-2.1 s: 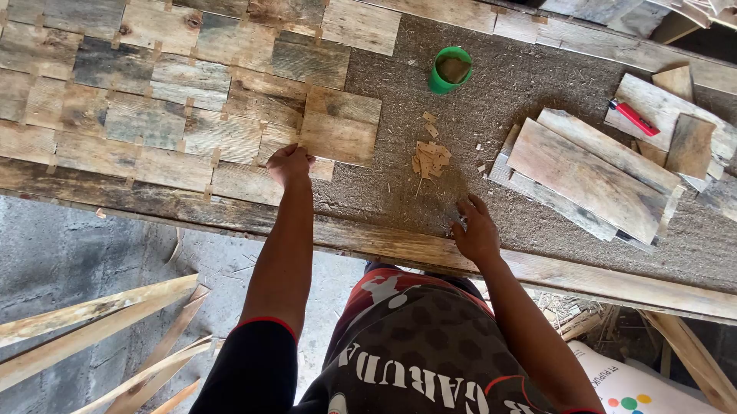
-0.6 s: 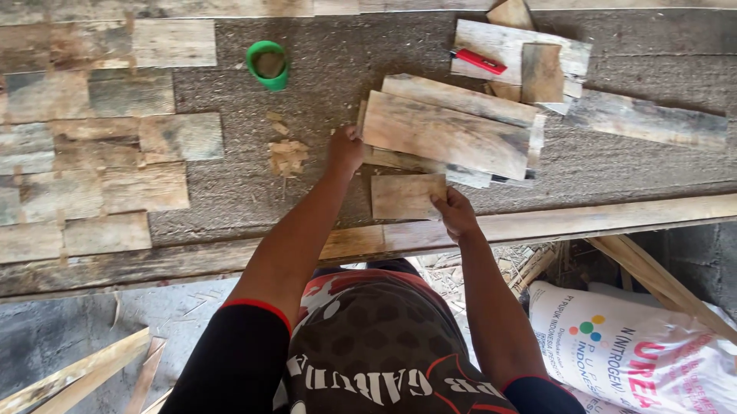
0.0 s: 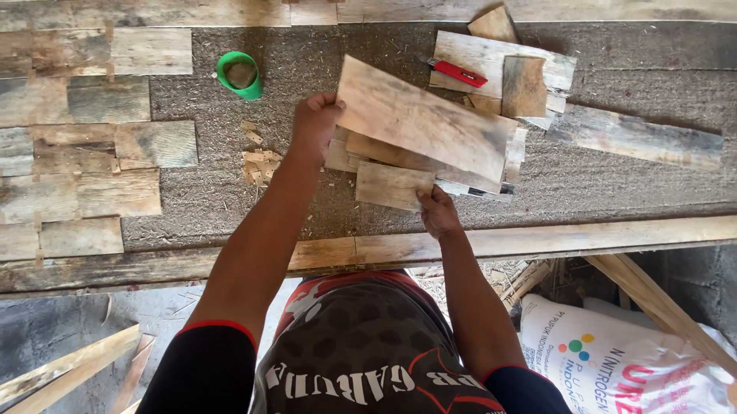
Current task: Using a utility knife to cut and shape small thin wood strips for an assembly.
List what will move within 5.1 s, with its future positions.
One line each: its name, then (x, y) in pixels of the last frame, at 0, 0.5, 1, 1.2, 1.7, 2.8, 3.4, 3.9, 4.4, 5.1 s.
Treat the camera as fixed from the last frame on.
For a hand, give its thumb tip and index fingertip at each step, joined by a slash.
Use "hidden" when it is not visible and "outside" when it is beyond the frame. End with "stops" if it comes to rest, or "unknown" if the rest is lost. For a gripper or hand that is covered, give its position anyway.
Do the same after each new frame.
small rectangular wood template: (394, 186) (413, 166) (499, 171) (517, 182) (365, 178) (354, 174) stops
long wood strip with dark-stained end: (423, 124) (377, 129) (356, 174) (368, 181) (384, 181) (369, 177) stops
wide orange and grey wood sheet: (415, 160) (453, 77) (453, 97) stops
long grey weathered wood sheet: (440, 182) (482, 165) (398, 135) stops
left hand: (343, 104)/(346, 99) (263, 137)/(263, 130) (282, 183)/(282, 178) (304, 188)/(304, 184) (301, 194)/(303, 183) (306, 184)/(302, 170) stops
right hand: (418, 191)/(416, 183) (440, 159)/(440, 156) (510, 181)/(514, 182) (542, 199)/(551, 202) (389, 176)/(392, 174) (372, 178)/(382, 173) (380, 184)/(381, 181) stops

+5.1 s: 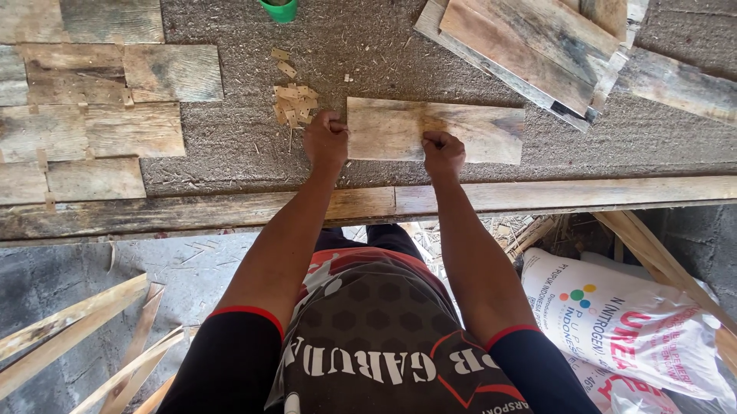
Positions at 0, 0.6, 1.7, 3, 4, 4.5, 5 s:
small rectangular wood template: (386, 129) (383, 131) (440, 172) (435, 130) (422, 115) (422, 126) (422, 126)
long wood strip with dark-stained end: (436, 130) (433, 133) (438, 78) (436, 134) (431, 143) (436, 151) (436, 151)
left hand: (346, 132)/(339, 117) (349, 123)/(344, 120) (388, 188)/(389, 178) (345, 131)/(347, 117) (348, 137)/(344, 130) (349, 146)/(346, 140) (345, 148)/(342, 142)
right hand: (425, 141)/(426, 134) (418, 139)/(426, 135) (460, 125)/(456, 120) (469, 134)/(471, 132) (468, 110)/(470, 109) (531, 4)/outside (533, 1)/outside

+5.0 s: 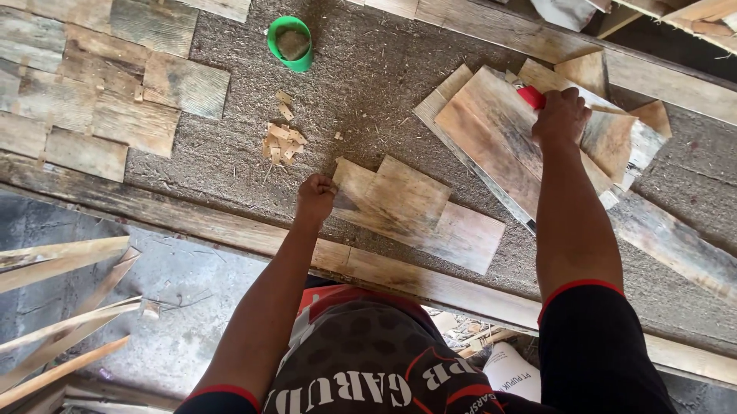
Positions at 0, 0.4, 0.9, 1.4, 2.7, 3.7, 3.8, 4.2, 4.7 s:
small rectangular wood template: (408, 194) (408, 194) (409, 188) (403, 180) (467, 215) (408, 185) stops
long wood strip with dark-stained end: (415, 221) (415, 221) (420, 215) (401, 205) (344, 163) (339, 167) stops
red utility knife: (533, 98) (550, 98) (419, 193) (416, 196) (494, 256) (422, 228) stops
left hand: (334, 191)/(333, 185) (335, 189)/(335, 183) (342, 178)/(345, 177) (318, 182)/(327, 179) (253, 144)/(256, 137) (379, 230)/(407, 182) stops
right hand: (537, 115)/(547, 101) (555, 120)/(571, 95) (418, 218)/(438, 170) (424, 200)/(439, 184) (477, 246)/(481, 243) (413, 232)/(423, 219) stops

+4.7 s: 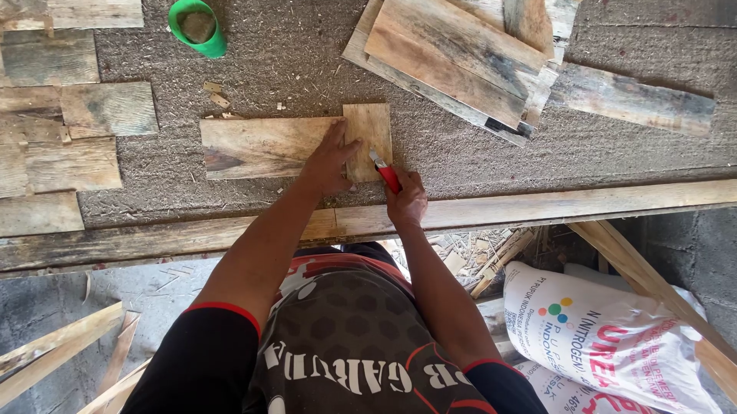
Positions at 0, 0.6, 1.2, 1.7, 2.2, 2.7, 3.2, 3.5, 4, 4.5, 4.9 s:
small rectangular wood template: (367, 141) (367, 143) (372, 138) (355, 156) (369, 151) (366, 145) stops
red utility knife: (388, 176) (403, 171) (389, 164) (418, 170) (404, 171) (408, 166) (409, 165) (410, 164) (410, 163) (410, 163) (414, 152)
left hand: (351, 190)/(361, 140) (327, 149)/(330, 138) (358, 175)/(356, 168) (353, 123)/(363, 107) (367, 167)/(367, 125) (361, 188)/(366, 136) (361, 187)/(367, 133) (363, 186)/(367, 132) (365, 186)/(366, 131) (364, 187)/(367, 131) (371, 180)/(365, 132)
right hand: (384, 183)/(393, 167) (399, 179)/(405, 164) (384, 172)/(393, 164) (409, 168)/(414, 154) (388, 177)/(390, 169) (398, 176)/(402, 175) (394, 175)/(402, 174) (393, 174)/(401, 173) (392, 174)/(402, 172) (392, 174)/(402, 173) (410, 160)/(418, 150)

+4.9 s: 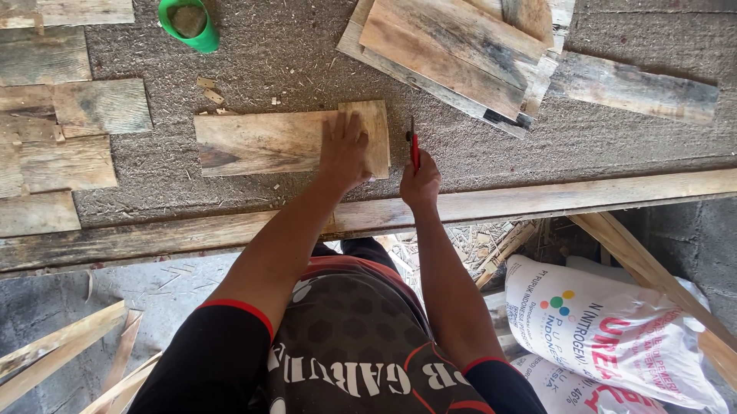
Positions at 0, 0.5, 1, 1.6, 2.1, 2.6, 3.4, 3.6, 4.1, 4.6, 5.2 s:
red utility knife: (415, 151) (393, 133) (390, 129) (388, 145) (390, 165) (392, 182) (393, 126) (391, 126) (388, 130) (388, 150) (393, 179)
left hand: (372, 180)/(364, 132) (368, 175)/(378, 126) stops
right hand: (411, 158)/(419, 148) (396, 145)/(394, 120) (396, 145)/(393, 119) (398, 156)/(390, 138) (399, 184)/(392, 159) (399, 209)/(395, 179) (397, 137)/(393, 118) (398, 135)/(391, 117) (396, 147)/(389, 124) (397, 166)/(390, 144) (402, 200)/(396, 175)

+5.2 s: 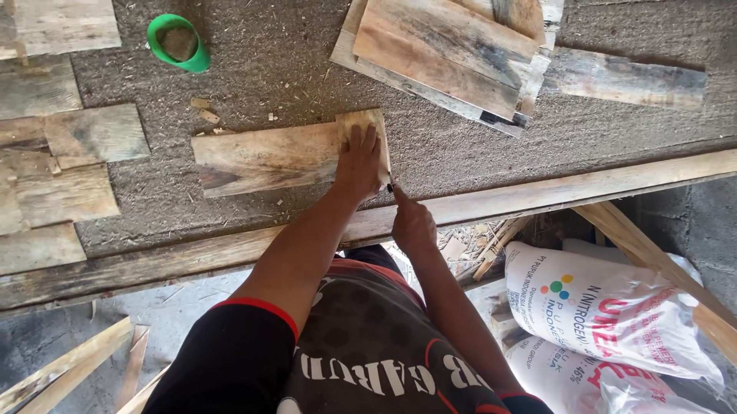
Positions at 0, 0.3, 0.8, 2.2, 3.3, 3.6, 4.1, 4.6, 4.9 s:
red utility knife: (393, 190) (400, 202) (391, 137) (401, 203) (391, 164) (390, 183) (398, 166) (394, 165) (390, 163)
right hand: (403, 210)/(395, 185) (409, 218)/(403, 195) (398, 151)/(391, 129) (409, 209)/(403, 188) (399, 176)/(391, 156) (400, 198)/(392, 177) (405, 179)/(401, 157) (402, 177)/(395, 157) (400, 179)/(394, 158)

